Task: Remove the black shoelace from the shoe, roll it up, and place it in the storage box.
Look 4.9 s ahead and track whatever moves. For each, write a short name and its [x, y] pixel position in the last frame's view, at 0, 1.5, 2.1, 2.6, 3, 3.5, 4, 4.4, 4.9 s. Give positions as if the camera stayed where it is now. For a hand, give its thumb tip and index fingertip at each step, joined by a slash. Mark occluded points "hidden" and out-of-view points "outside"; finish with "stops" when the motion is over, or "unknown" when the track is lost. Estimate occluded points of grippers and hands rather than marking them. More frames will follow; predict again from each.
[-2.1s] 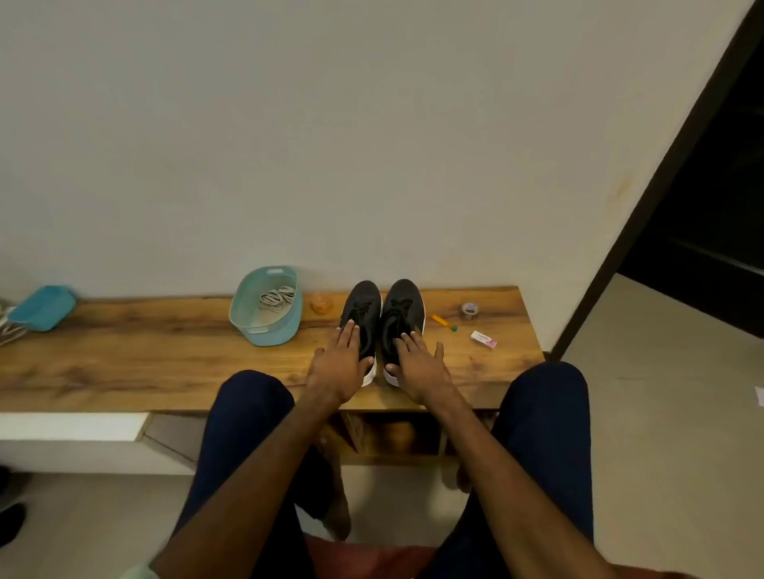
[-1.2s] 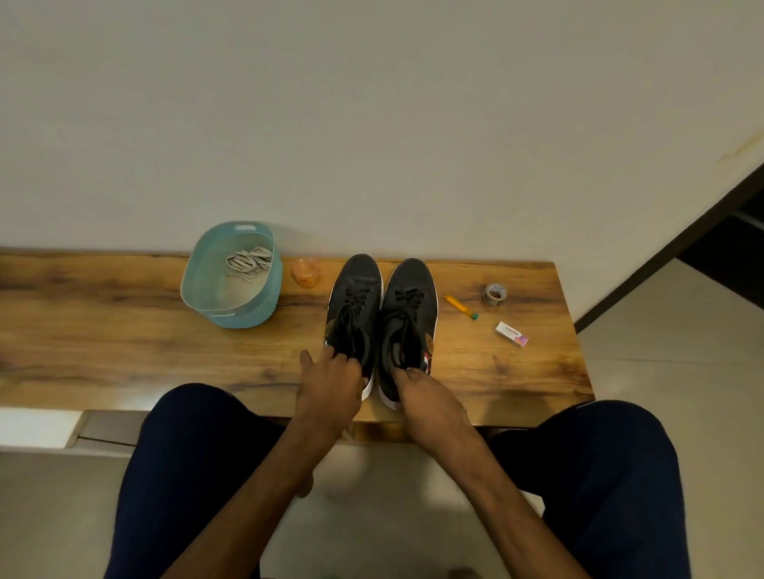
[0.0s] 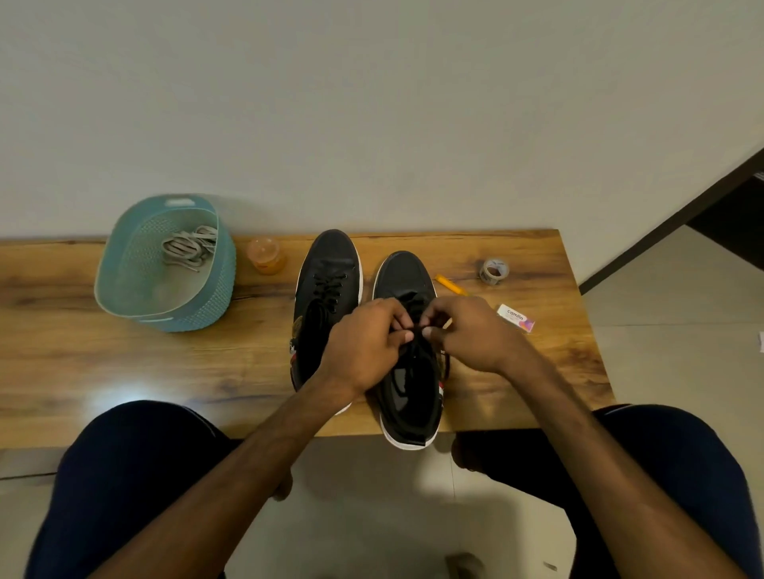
black shoelace: [414, 320] [406, 317] [398, 306] [397, 307] [398, 312] stops
left hand: [409, 331]/[410, 325] [391, 324]/[398, 328] [383, 309]/[385, 308] [361, 255]/[363, 292] [254, 220]/[258, 260] [359, 290]/[348, 276] [396, 321]/[395, 318] [391, 320]/[396, 317] [392, 316]/[393, 313]
right hand: [426, 328]/[422, 330] [406, 327]/[409, 321] [433, 314]/[435, 313] [428, 295]/[421, 309] [482, 266]/[486, 307] [455, 316]/[463, 302] [409, 325]/[405, 317] [413, 324]/[408, 320] [401, 323]/[406, 321]

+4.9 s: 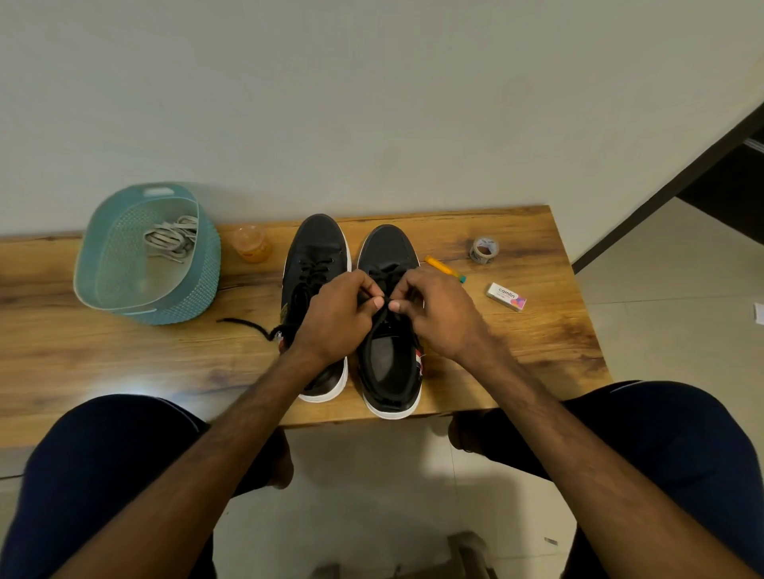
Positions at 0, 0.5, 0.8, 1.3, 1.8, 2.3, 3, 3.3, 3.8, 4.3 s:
black shoelace: [388, 298] [390, 300] [392, 303] [393, 296] [403, 301] [399, 304] [395, 285] stops
left hand: [380, 299]/[382, 295] [382, 299]/[384, 297] [385, 303]/[388, 300] [388, 296]/[388, 288] [359, 278]/[362, 277] [392, 304]/[391, 297] [244, 192]/[251, 226] [240, 205]/[263, 225] [352, 284]/[341, 241] [377, 302]/[387, 276]
right hand: [390, 305]/[395, 302] [395, 308]/[400, 308] [401, 312]/[405, 310] [404, 310]/[404, 309] [420, 303]/[418, 304] [405, 310]/[410, 303] [500, 190]/[495, 233] [519, 187]/[494, 214] [444, 287]/[464, 267] [405, 324]/[422, 315]

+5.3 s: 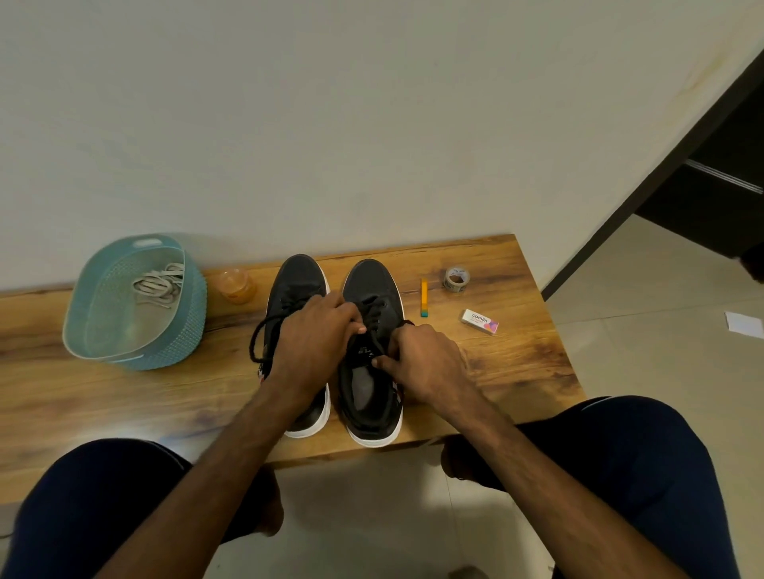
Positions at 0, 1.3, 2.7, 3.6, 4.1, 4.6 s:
black shoelace: [371, 320] [366, 316] [359, 317] [355, 319] [364, 316] [366, 315]
left hand: [358, 312]/[354, 312] [363, 326]/[356, 314] [334, 310]/[324, 297] [332, 317]/[306, 315] [374, 349]/[351, 350] [371, 349]/[352, 347]
right hand: [374, 355]/[392, 353] [372, 350]/[391, 348] [380, 345]/[396, 348] [375, 319]/[380, 321] [371, 337]/[368, 328] [365, 344]/[366, 338]

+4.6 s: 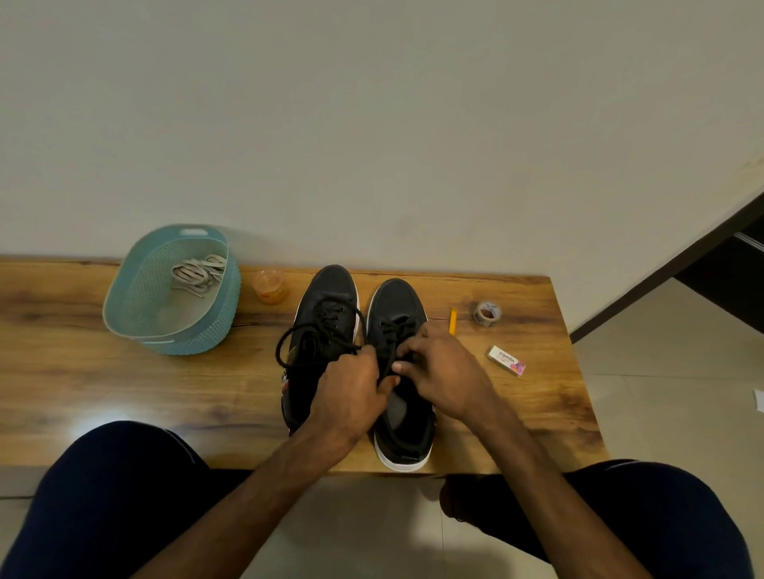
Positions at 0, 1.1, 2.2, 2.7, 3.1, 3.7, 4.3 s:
left hand: [398, 371]/[378, 366] [390, 365]/[375, 355] [387, 363]/[373, 356] [388, 364]/[375, 356] [388, 363]/[372, 355] [399, 340]/[401, 335] [403, 340]/[403, 337]
right hand: [393, 365]/[394, 359] [436, 329]/[432, 325] [398, 355]/[399, 344] [394, 367]/[394, 349] [459, 321]/[459, 324] [405, 377]/[426, 371] [408, 370]/[421, 368]

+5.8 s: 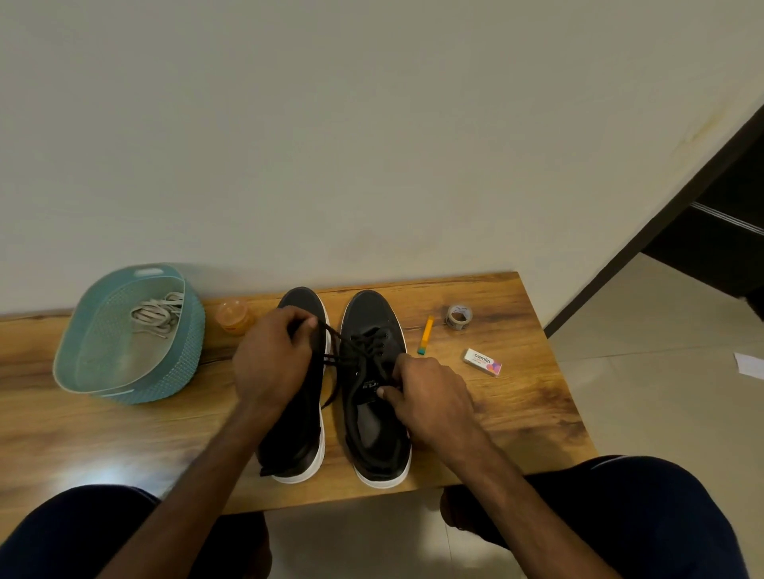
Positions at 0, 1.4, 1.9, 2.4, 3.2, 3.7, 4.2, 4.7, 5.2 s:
left hand: [317, 319]/[319, 316] [352, 350]/[354, 337] [323, 332]/[324, 313] [297, 335]/[294, 330] [366, 404]/[360, 334] stops
right hand: [376, 383]/[395, 373] [359, 394]/[388, 346] [366, 384]/[388, 346] [372, 381]/[385, 345] [368, 356]/[364, 351] [363, 357]/[361, 352] [396, 344]/[393, 350] [415, 344]/[418, 344] [384, 354]/[383, 352]

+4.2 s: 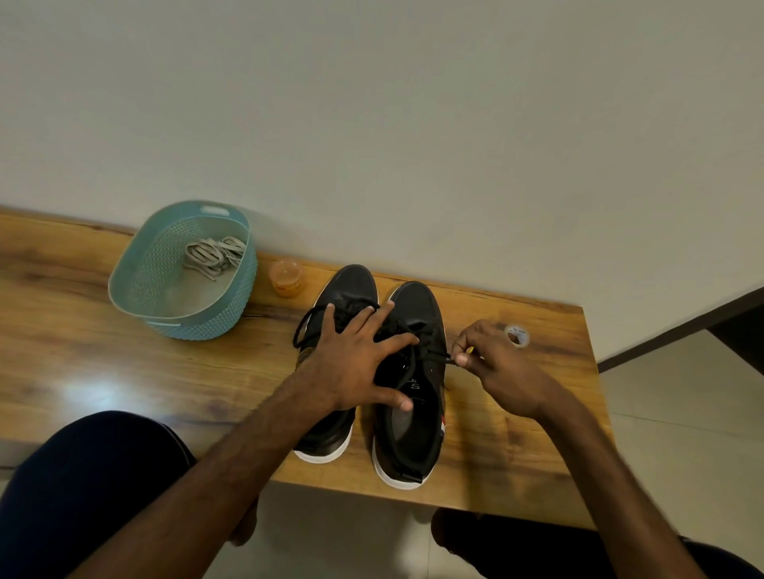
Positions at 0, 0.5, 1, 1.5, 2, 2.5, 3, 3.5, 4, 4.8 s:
black shoelace: [426, 346] [429, 345] [423, 341] [418, 339] [421, 340] [430, 345] [442, 360] [417, 346] [418, 342] [408, 344]
left hand: [412, 404]/[417, 330] [412, 402]/[417, 331] [412, 402]/[417, 331] [412, 401]/[416, 329] [412, 403]/[416, 331] [411, 403]/[415, 332] [416, 394]/[412, 320] [423, 365]/[400, 312] [406, 362]/[407, 311] [417, 377]/[395, 316]
right hand: [455, 351]/[451, 356] [478, 357]/[483, 358] [439, 357]/[439, 356] [420, 354]/[415, 345] [432, 356]/[427, 343] [471, 348]/[466, 330] [490, 344]/[488, 346] [427, 362]/[433, 337] [426, 384]/[440, 348] [421, 343]/[418, 334]

